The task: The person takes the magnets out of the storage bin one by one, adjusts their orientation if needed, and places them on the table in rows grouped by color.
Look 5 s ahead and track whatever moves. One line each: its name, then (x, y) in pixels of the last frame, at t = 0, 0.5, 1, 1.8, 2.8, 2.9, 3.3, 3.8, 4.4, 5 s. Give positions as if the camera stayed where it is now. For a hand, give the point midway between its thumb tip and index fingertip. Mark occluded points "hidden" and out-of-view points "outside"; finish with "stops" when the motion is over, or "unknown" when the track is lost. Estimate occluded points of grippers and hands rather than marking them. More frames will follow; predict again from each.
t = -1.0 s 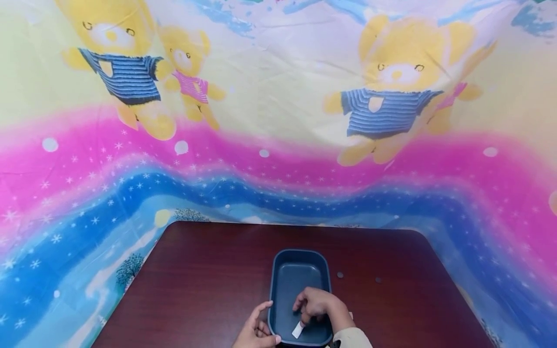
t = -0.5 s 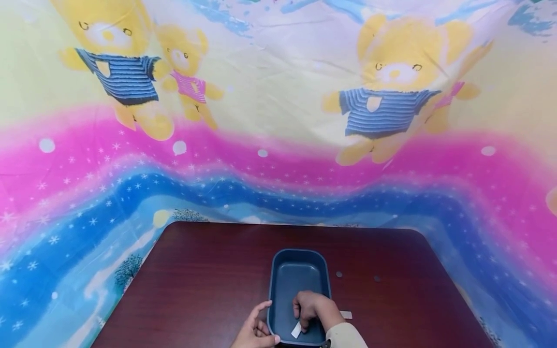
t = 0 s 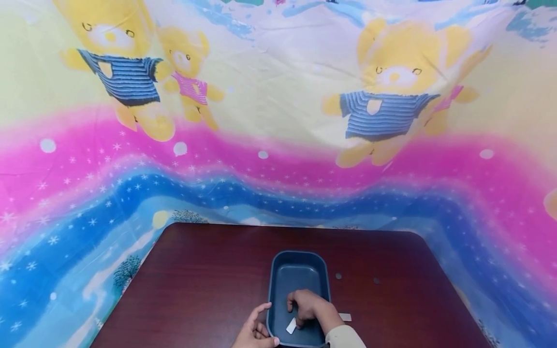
silver rectangular magnet: (292, 326) (285, 306) (283, 301) (283, 297) (283, 291) (283, 291) (284, 290) (286, 294) (284, 284) (285, 283)
right hand: (298, 321) (292, 309) (287, 303) (289, 297) (287, 294) (288, 295) (291, 294) (288, 294) (289, 284) (289, 287)

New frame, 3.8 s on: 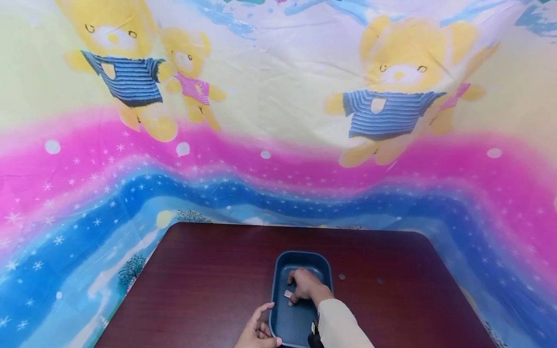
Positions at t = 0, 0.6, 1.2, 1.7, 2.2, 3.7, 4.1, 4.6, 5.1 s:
silver rectangular magnet: (289, 294) (287, 285) (288, 284) (290, 281) (288, 276) (336, 293) (350, 298) (365, 306) (379, 316)
right hand: (291, 294) (292, 284) (292, 288) (298, 286) (292, 280) (340, 297) (356, 303) (370, 310) (383, 321)

